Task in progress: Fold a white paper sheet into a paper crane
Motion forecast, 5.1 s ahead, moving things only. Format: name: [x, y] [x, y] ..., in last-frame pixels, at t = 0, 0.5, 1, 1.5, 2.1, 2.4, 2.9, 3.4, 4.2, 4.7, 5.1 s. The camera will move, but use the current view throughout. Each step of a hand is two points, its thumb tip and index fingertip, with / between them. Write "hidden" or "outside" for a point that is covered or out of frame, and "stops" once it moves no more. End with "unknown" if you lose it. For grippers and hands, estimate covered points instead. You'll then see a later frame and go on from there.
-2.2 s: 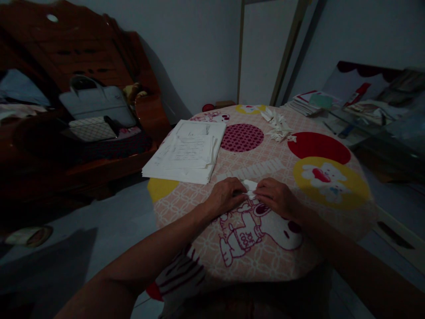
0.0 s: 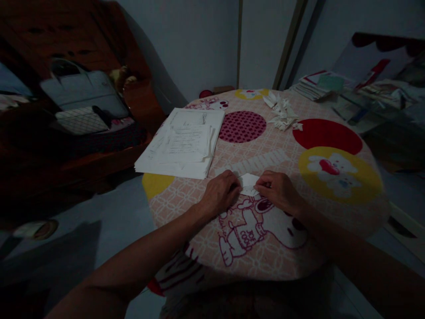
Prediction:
left hand: [239, 188]/[238, 189] [241, 187]/[238, 189] [241, 188]/[236, 190] [240, 186]/[236, 187] [245, 194]/[250, 193] [246, 198]/[251, 193] [247, 199]/[251, 192] [247, 202]/[254, 193] [236, 203]/[243, 196] [240, 195]/[238, 192] [244, 187]/[240, 188]
right hand: [257, 187]/[256, 191] [256, 186]/[258, 192] [255, 186]/[258, 190] [255, 185]/[256, 188] [262, 185]/[258, 186] [276, 183]/[267, 182] [264, 187]/[261, 187] [260, 187]/[260, 185] [275, 181]/[268, 181] [259, 194]/[251, 190] [262, 182]/[256, 178]

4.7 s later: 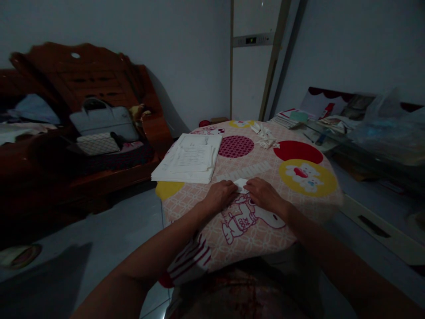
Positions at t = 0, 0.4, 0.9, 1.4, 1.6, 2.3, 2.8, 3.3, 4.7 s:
white folded origami paper: [241, 185] [243, 181] [244, 169] [246, 174] [249, 167] [247, 195] stops
left hand: [236, 195]/[235, 193] [239, 187]/[236, 189] [233, 179]/[235, 182] [239, 181]/[241, 181] [248, 188]/[251, 181] [242, 215]/[246, 212] [243, 208]/[245, 207] [247, 205]/[248, 206] [242, 203]/[240, 205]
right hand: [251, 194]/[245, 192] [252, 182]/[247, 180] [256, 183]/[248, 176] [250, 180]/[252, 170] [249, 178]/[251, 167] [255, 209]/[245, 207] [254, 205]/[252, 209] [253, 202]/[253, 207] [254, 200]/[256, 205]

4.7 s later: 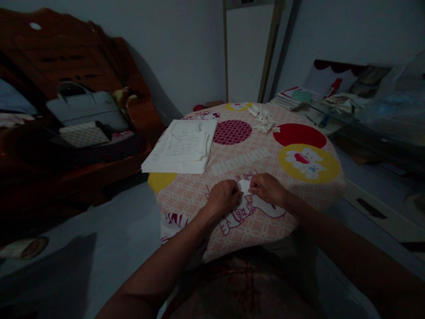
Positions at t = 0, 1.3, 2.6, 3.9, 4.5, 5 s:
white folded origami paper: [244, 186] [244, 185] [251, 184] [245, 195] stops
left hand: [239, 193]/[237, 194] [234, 197]/[250, 195] [243, 191]/[245, 184] [232, 190]/[240, 189] [239, 201]/[243, 196] [241, 202]/[245, 195]
right hand: [251, 190]/[253, 194] [252, 191]/[251, 190] [250, 201]/[244, 202] [245, 186]/[246, 190] [249, 197]/[245, 198] [248, 202]/[246, 200]

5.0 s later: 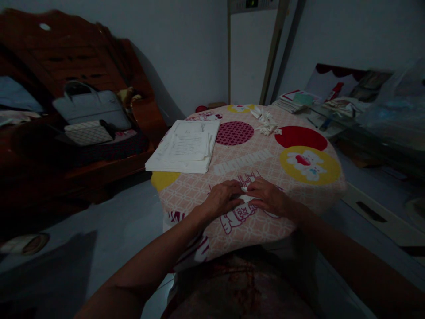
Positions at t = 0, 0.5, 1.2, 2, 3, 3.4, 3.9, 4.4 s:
left hand: [242, 202]/[247, 195] [243, 199]/[246, 198] [240, 193]/[239, 197] [240, 193]/[238, 196] [240, 197]/[246, 199] [239, 197]/[247, 198] [237, 196]/[241, 192] [229, 196]/[240, 190]
right hand: [249, 202]/[248, 200] [249, 197]/[251, 202] [251, 192]/[252, 197] [251, 193]/[252, 195] [252, 192]/[250, 195] [264, 192]/[260, 194] [248, 194]/[244, 193] [249, 195]/[246, 192]

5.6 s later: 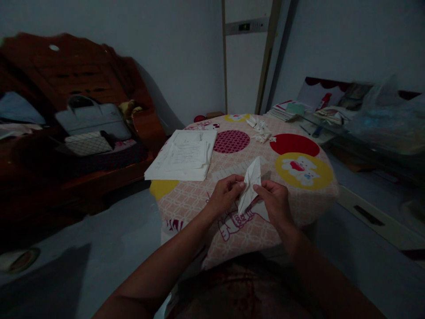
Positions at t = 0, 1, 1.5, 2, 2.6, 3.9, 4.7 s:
white folded origami paper: [250, 184] [236, 200] [242, 199] [240, 199] [240, 201] [245, 198] [240, 199]
left hand: [249, 186]/[248, 186] [220, 205]/[239, 206] [238, 210]/[240, 210] [238, 208]/[238, 208] [235, 207]/[235, 209] [235, 212]/[243, 208] [236, 213]/[243, 209]
right hand: [254, 186]/[253, 191] [244, 205]/[244, 209] [247, 207]/[247, 210] [245, 202]/[245, 206] [247, 201]/[248, 206] [253, 193]/[253, 198] [247, 199]/[244, 202]

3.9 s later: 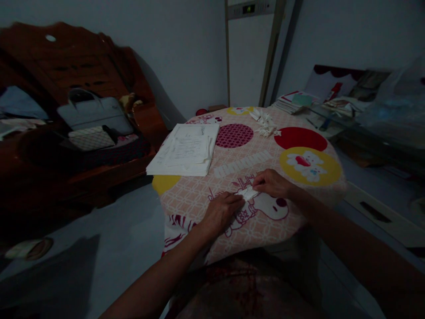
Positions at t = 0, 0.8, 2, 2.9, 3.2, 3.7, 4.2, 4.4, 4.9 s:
white folded origami paper: [248, 193] [242, 195] [242, 197] [241, 168] [238, 144] [236, 148] stops
left hand: [238, 207]/[246, 204] [238, 208]/[246, 204] [235, 210]/[243, 209] [244, 171]/[235, 175] [240, 144]/[235, 150] [238, 146]/[233, 153] stops
right hand: [256, 189]/[256, 194] [249, 195]/[246, 197] [250, 197]/[249, 196] [249, 171]/[252, 176] [240, 147]/[241, 151] [239, 148]/[242, 155] [242, 145]/[243, 155] [241, 146]/[241, 153] [242, 150]/[241, 154]

